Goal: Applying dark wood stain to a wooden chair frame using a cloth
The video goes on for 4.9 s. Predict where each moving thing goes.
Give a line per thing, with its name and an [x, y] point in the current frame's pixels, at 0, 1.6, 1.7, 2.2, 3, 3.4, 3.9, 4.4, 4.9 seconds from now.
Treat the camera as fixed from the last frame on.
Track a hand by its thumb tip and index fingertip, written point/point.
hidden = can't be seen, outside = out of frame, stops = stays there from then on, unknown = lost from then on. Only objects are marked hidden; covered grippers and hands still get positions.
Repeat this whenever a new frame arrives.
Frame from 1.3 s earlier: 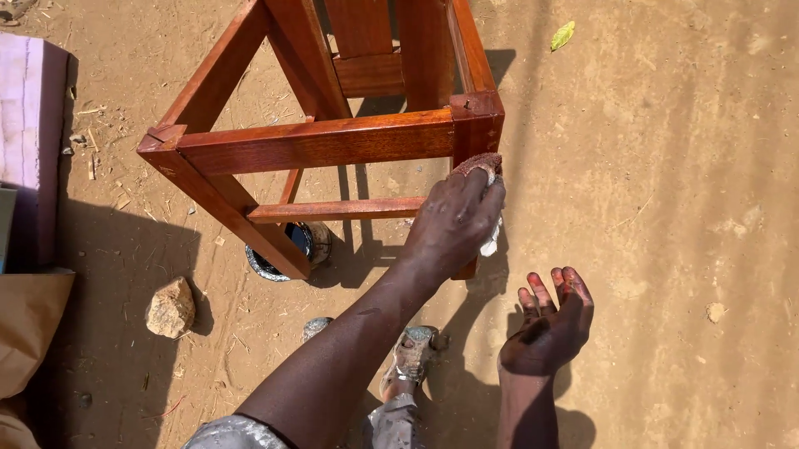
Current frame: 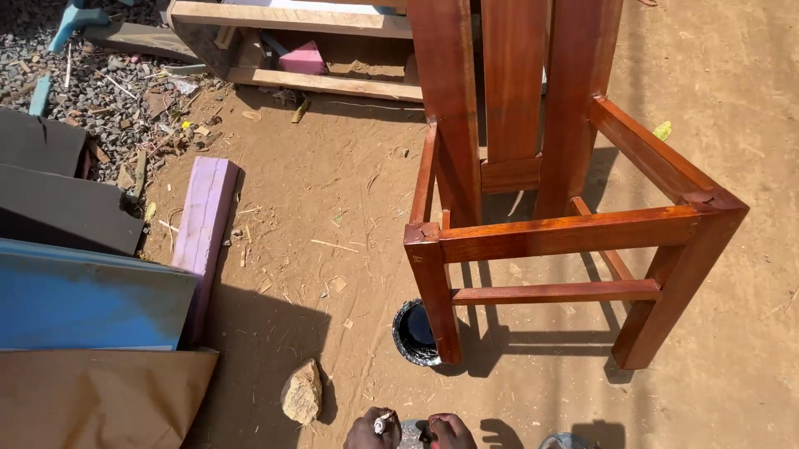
stained white cloth: [385, 424] [421, 353] [422, 341] [406, 363] [418, 321] [408, 290] [503, 314] [437, 279] [477, 333]
left hand: [373, 434]/[380, 414] [428, 341]/[422, 340] [428, 335]/[418, 337] [412, 359]/[416, 350] [421, 314]/[417, 313] [405, 290]/[409, 282] [492, 310]/[481, 321] [468, 295]/[462, 296] [475, 337]/[467, 335]
right hand: [438, 418]/[429, 419] [456, 361]/[454, 349] [465, 362]/[463, 355] [448, 347]/[448, 349] [494, 335]/[462, 322] [498, 338]/[467, 322] [486, 348]/[463, 342] [497, 352]/[475, 340] [501, 344]/[476, 332]

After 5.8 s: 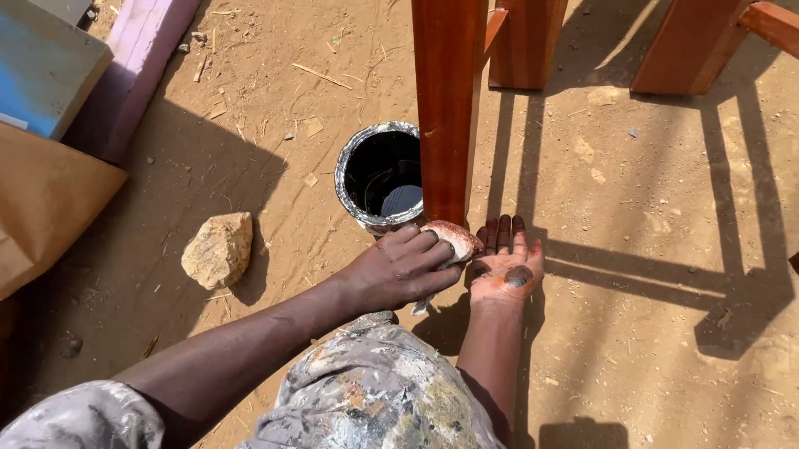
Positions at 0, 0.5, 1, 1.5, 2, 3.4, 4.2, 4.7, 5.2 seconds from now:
stained white cloth: [449, 242] [455, 219] [347, 199] [406, 160] [361, 239] outside outside outside outside
left hand: [450, 271]/[448, 266] [460, 243]/[455, 243] [354, 199]/[351, 187] [407, 168]/[397, 171] [386, 200]/[379, 228] outside outside outside outside
right hand: [537, 242]/[516, 223] [529, 249]/[513, 232] [473, 235]/[454, 233] [455, 233]/[450, 237] [488, 228]/[477, 230] outside outside outside [713, 338]/[664, 301]

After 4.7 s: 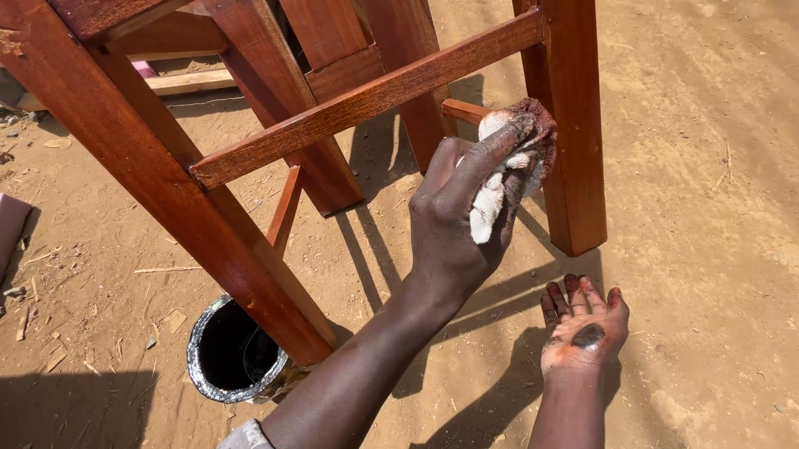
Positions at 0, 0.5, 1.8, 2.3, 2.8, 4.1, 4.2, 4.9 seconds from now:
stained white cloth: [514, 152] [299, 104] [237, 91] [224, 82] [294, 24] outside outside outside
left hand: [519, 163]/[520, 124] [296, 120]/[296, 66] [266, 96]/[252, 108] [253, 65]/[203, 96] [304, 25]/[290, 29] outside outside outside
right hand: [617, 296]/[585, 279] [515, 354]/[486, 337] [487, 77]/[466, 130] [435, 96]/[412, 170] [530, 68]/[503, 127] outside outside outside

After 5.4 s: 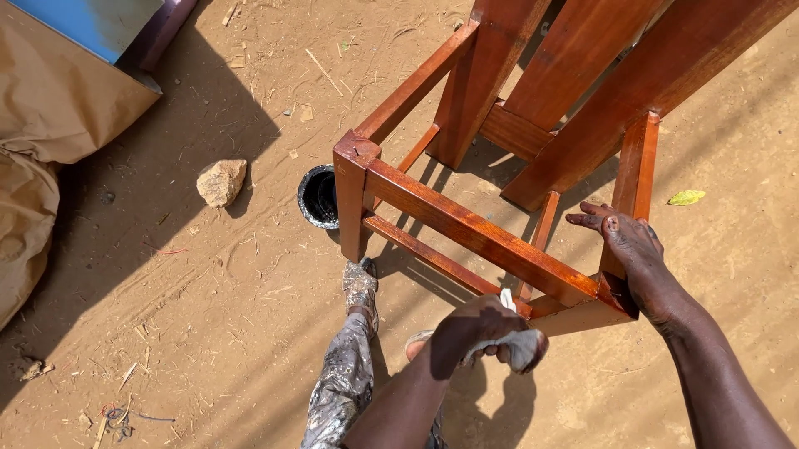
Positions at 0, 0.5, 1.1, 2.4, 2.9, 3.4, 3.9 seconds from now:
stained white cloth: [521, 342] [527, 329] [540, 298] [336, 262] [292, 215] [336, 188] [315, 200]
left hand: [512, 320]/[509, 324] [519, 345]/[538, 324] [531, 310]/[543, 303] [325, 255]/[319, 264] [288, 210]/[288, 210] [331, 194]/[336, 189] [314, 186]/[312, 197]
right hand: [610, 215]/[565, 221] [620, 210]/[567, 217] [643, 200]/[574, 210] [644, 254]/[571, 250] [306, 246]/[313, 257] [286, 202]/[303, 199] [300, 238]/[302, 233]

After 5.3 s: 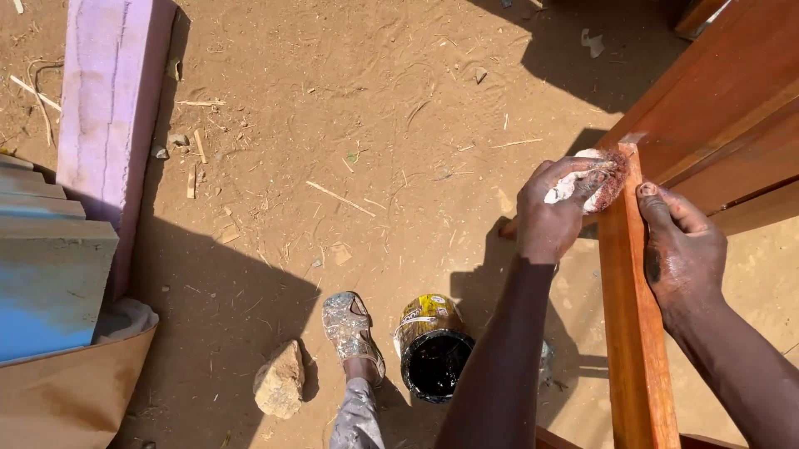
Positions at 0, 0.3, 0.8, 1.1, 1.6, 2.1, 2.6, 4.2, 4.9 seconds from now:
stained white cloth: [594, 181] [596, 265] [583, 168] [618, 316] outside outside [645, 293] [393, 374] [360, 337]
open can of dark wood stain: [434, 349] [434, 349] [434, 349] [434, 349] [434, 349] [434, 349] [434, 349] [431, 345] [413, 291]
left hand: [582, 198]/[592, 174] [596, 274]/[599, 260] [570, 183]/[584, 159] [617, 322]/[629, 307] outside outside/[545, 445] [627, 303]/[659, 296] [391, 366]/[374, 338] [365, 342]/[359, 321]
right hand: [643, 195]/[644, 189] [649, 194]/[650, 187] [644, 191]/[641, 183] [647, 191]/[642, 186] [649, 186]/[641, 187] [643, 188]/[637, 185] [691, 200]/[637, 198] [458, 380]/[450, 377] [425, 314]/[452, 312]

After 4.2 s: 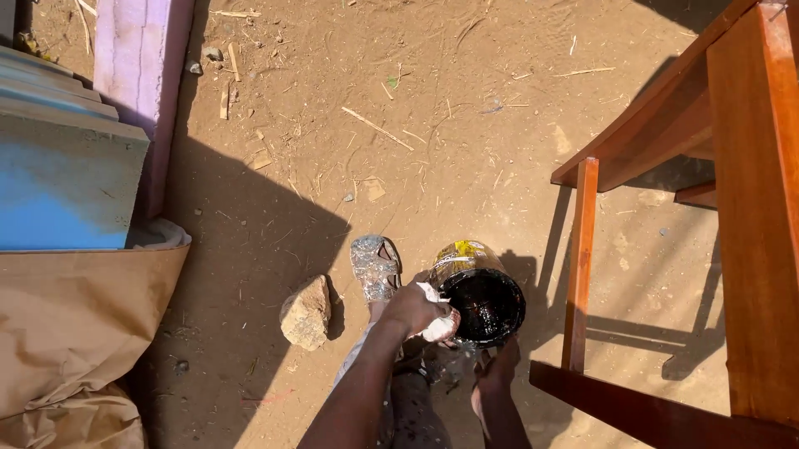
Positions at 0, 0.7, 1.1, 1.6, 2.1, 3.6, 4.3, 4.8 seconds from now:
stained white cloth: [438, 318] [410, 268] [370, 132] [371, 89] [407, 96] [603, 200] [611, 182] [571, 345]
open can of dark wood stain: [478, 297] [478, 229] [444, 76] [413, 82] [413, 98] [419, 120] stops
left hand: [437, 308]/[418, 280] [416, 273]/[409, 252] [375, 146]/[374, 110] [370, 90]/[371, 86] [419, 96]/[401, 91] [604, 215]/[601, 206] [602, 186]/[601, 185] [540, 326]/[583, 347]
right hand: [506, 336]/[496, 333] [483, 251]/[511, 256] [446, 109]/[486, 118] [440, 128]/[451, 110] [429, 133]/[435, 142] [544, 312]/[568, 315] [553, 323]/[575, 316] [536, 312]/[575, 308]

